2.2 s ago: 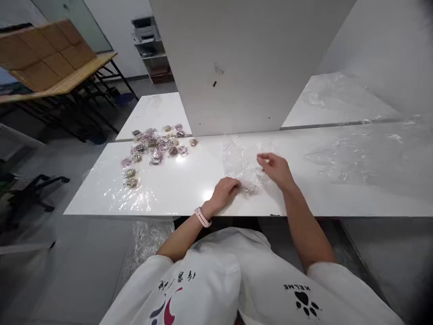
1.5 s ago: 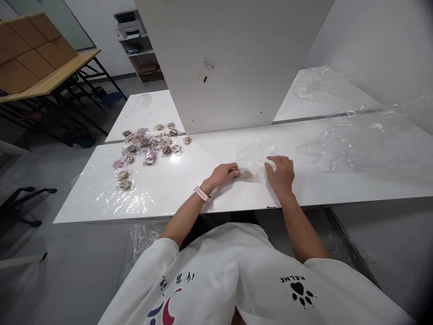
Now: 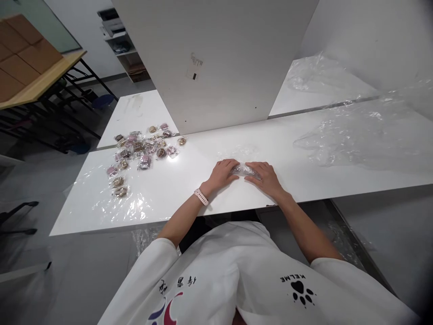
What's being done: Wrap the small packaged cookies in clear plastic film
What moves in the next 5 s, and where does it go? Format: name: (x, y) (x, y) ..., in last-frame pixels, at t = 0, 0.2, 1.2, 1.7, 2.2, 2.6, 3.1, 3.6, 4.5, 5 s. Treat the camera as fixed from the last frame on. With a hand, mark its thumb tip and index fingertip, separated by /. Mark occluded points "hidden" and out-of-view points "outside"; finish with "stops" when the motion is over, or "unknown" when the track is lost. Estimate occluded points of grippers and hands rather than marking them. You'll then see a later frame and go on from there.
clear plastic film with cookies inside: (242, 169) (242, 162) (307, 88) (280, 112) stops
clear plastic film sheet: (345, 141) (345, 141) (345, 141) (346, 140) (262, 167) (237, 166) (222, 127) (239, 180) (237, 178) (241, 166)
left hand: (239, 174)/(240, 165) (236, 158)/(235, 159) (221, 156)/(224, 153) (221, 157)/(225, 154) (228, 172)/(224, 167) (202, 176)/(200, 174) (150, 152)/(128, 133) (193, 214)/(203, 210) (176, 199)/(174, 207) (222, 196)/(219, 175)
right hand: (247, 173)/(245, 165) (248, 163)/(249, 166) (301, 94)/(310, 90) (288, 134)/(301, 124) (220, 218)/(212, 204) (270, 148)/(282, 136) (291, 131)/(299, 129) (278, 167)/(276, 158) (259, 139)/(260, 145) (251, 154)/(249, 145)

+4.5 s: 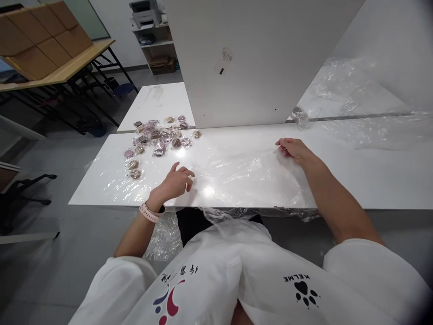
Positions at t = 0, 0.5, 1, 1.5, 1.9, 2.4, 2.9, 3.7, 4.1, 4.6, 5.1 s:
clear plastic film sheet: (247, 176) (253, 165) (252, 167) (252, 167) (252, 167) (252, 167) (252, 167) (261, 169) (267, 169) (267, 167) (258, 159)
tan packaged cookie: (197, 135) (197, 135) (197, 135) (198, 133) (199, 132) (266, 181) stops
left hand: (187, 186)/(185, 193) (232, 191)/(230, 170) (189, 148)/(190, 136) (200, 135)/(200, 130) (196, 137)/(199, 133) (263, 183)/(267, 176) (246, 202)/(242, 179) (239, 155)/(236, 165) (287, 171)/(281, 175) (267, 186)/(270, 183) (258, 192)/(267, 187)
right hand: (276, 140)/(276, 146) (267, 153)/(265, 145) (260, 156)/(260, 149) (260, 156)/(260, 149) (260, 156)/(260, 148) (260, 155)/(260, 147) (266, 190)/(264, 172) (267, 206)/(271, 187) (306, 214)/(326, 201) (313, 205)/(312, 209) (245, 159)/(249, 168)

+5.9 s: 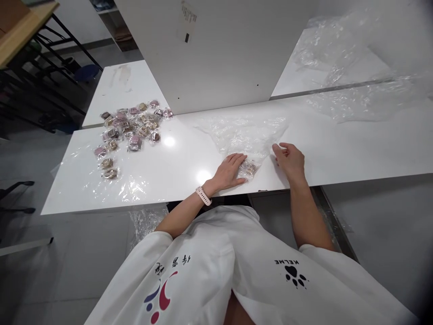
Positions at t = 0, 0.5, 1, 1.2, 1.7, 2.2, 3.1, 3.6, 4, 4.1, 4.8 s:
clear plastic film sheet: (249, 144) (235, 145) (237, 144) (236, 143) (229, 148) (230, 144) (231, 140) (228, 138) (284, 110) (301, 89) (279, 94)
clear plastic film sheet: (362, 102) (362, 102) (362, 102) (362, 102) (362, 102) (362, 102) (362, 102) (362, 102) (362, 102) (362, 102) (355, 108)
left hand: (249, 181)/(248, 157) (241, 169)/(246, 159) unknown
right hand: (270, 147)/(274, 147) (237, 151)/(233, 154) (241, 152)/(242, 146) (241, 153)/(239, 148) (234, 160)/(232, 156) (232, 136)/(234, 141) (234, 138)/(234, 138) (227, 147)/(224, 132) (285, 105)/(281, 105) (299, 89)/(304, 84) (303, 123)/(309, 118)

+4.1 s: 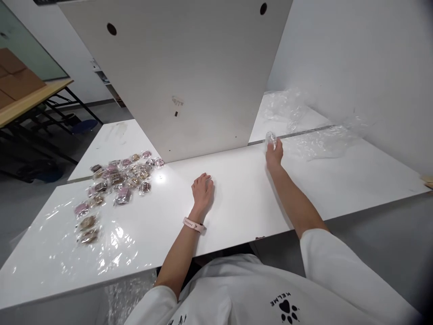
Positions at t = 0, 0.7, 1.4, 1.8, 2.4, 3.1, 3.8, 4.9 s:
clear plastic film sheet: (271, 140) (256, 142) stops
clear plastic film sheet: (321, 144) (316, 152) (231, 202) (221, 158) (197, 229) stops
pink packaged cookie: (123, 195) (123, 195) (123, 195) (123, 195) (123, 195) hidden hidden (212, 242)
left hand: (210, 182)/(211, 178) (211, 183)/(213, 180) (197, 195)/(193, 187) (148, 186)/(148, 184) (144, 271)/(147, 244) (140, 194)/(130, 184) (164, 209)/(167, 197) (201, 242)/(209, 241)
right hand: (270, 140)/(273, 136) (282, 165)/(285, 159) (253, 177)/(259, 159) (278, 151)/(275, 149) (272, 211)/(264, 203) (229, 193)/(227, 182) (231, 200)/(227, 192) (236, 260)/(226, 246)

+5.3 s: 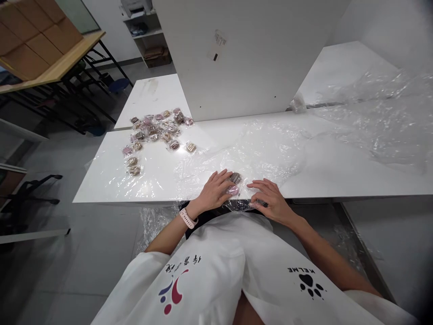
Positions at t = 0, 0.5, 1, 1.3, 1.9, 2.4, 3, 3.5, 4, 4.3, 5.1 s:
clear plastic film sheet: (240, 162) (236, 161) (237, 161) (236, 161) (237, 166) (240, 164) (236, 156) (248, 154) (250, 156) (244, 143) (221, 153)
pink packaged cookie: (233, 190) (230, 191) (228, 192) (228, 190) (222, 177) hidden hidden hidden hidden hidden hidden
left hand: (233, 195)/(236, 187) (232, 185)/(232, 189) (221, 184)/(227, 180) (230, 206)/(226, 186) (215, 176)/(213, 184) (218, 176)/(221, 171) (202, 178)/(204, 176) (230, 171)/(234, 161) (226, 168)/(239, 163) (227, 171)/(238, 165) (229, 170)/(234, 171)
right hand: (251, 201)/(253, 204) (227, 181)/(227, 178) (237, 196)/(227, 182) (237, 191)/(227, 179) (234, 169)/(235, 164) (240, 171)/(236, 169) (226, 170)/(221, 162) (231, 172)/(224, 166) (269, 149)/(272, 149) (243, 133)/(245, 135) (218, 150)/(217, 153)

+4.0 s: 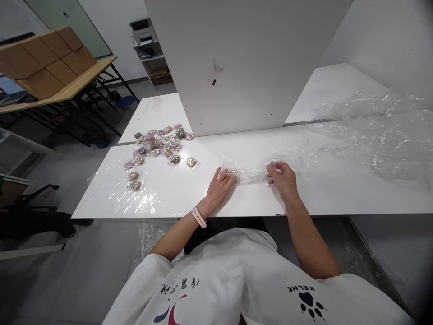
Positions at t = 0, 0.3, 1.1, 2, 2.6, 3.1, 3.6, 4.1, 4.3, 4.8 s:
clear plastic film sheet: (250, 172) (244, 160) (222, 168) (232, 174) (231, 173) (227, 164) (257, 153) (284, 127) (295, 116) (295, 116)
clear plastic film sheet: (379, 144) (379, 144) (379, 144) (379, 144) (379, 144) (379, 144) (379, 144) (379, 144) (379, 144) (361, 161)
left hand: (226, 183)/(239, 178) (228, 186)/(239, 180) (229, 185)/(234, 186) (232, 186)/(234, 178) (230, 178)/(228, 175) (225, 157)/(224, 157) (220, 161)/(221, 157) (224, 161)/(224, 157) (224, 161)/(224, 157) (226, 163)/(227, 159)
right hand: (269, 165)/(271, 164) (242, 151)/(244, 151) (218, 166)/(218, 168) (238, 176)/(239, 181) (231, 177)/(231, 175) (226, 160)/(224, 154) (257, 147)/(254, 144) (286, 111)/(290, 106) (297, 127)/(306, 116) (261, 193)/(260, 178)

